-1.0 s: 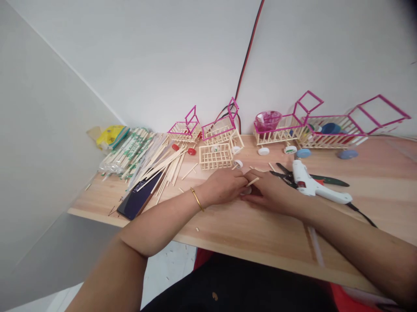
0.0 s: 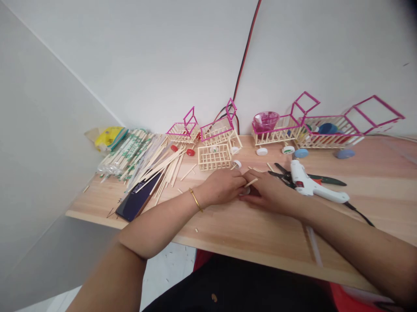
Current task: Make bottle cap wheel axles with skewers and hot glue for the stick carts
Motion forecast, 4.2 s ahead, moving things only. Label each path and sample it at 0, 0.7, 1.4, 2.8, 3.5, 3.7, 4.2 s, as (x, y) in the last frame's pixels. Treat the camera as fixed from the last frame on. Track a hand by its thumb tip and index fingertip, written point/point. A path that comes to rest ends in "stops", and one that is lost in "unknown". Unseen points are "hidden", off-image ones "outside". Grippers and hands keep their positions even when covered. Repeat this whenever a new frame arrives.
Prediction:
white bottle cap wheel with skewer axle: (248, 185) (248, 188) (247, 186) (252, 174) (269, 161) (264, 164) (256, 161)
left hand: (246, 190)/(240, 190) (247, 191)/(241, 190) (246, 188)/(240, 190) (241, 167)/(242, 164) (253, 154)/(262, 156) (253, 159)/(260, 157) (248, 161)/(250, 149)
right hand: (242, 195)/(245, 188) (242, 195)/(243, 187) (242, 194)/(243, 187) (248, 184)/(243, 170) (262, 171)/(262, 160) (260, 174)/(261, 156) (256, 172)/(254, 155)

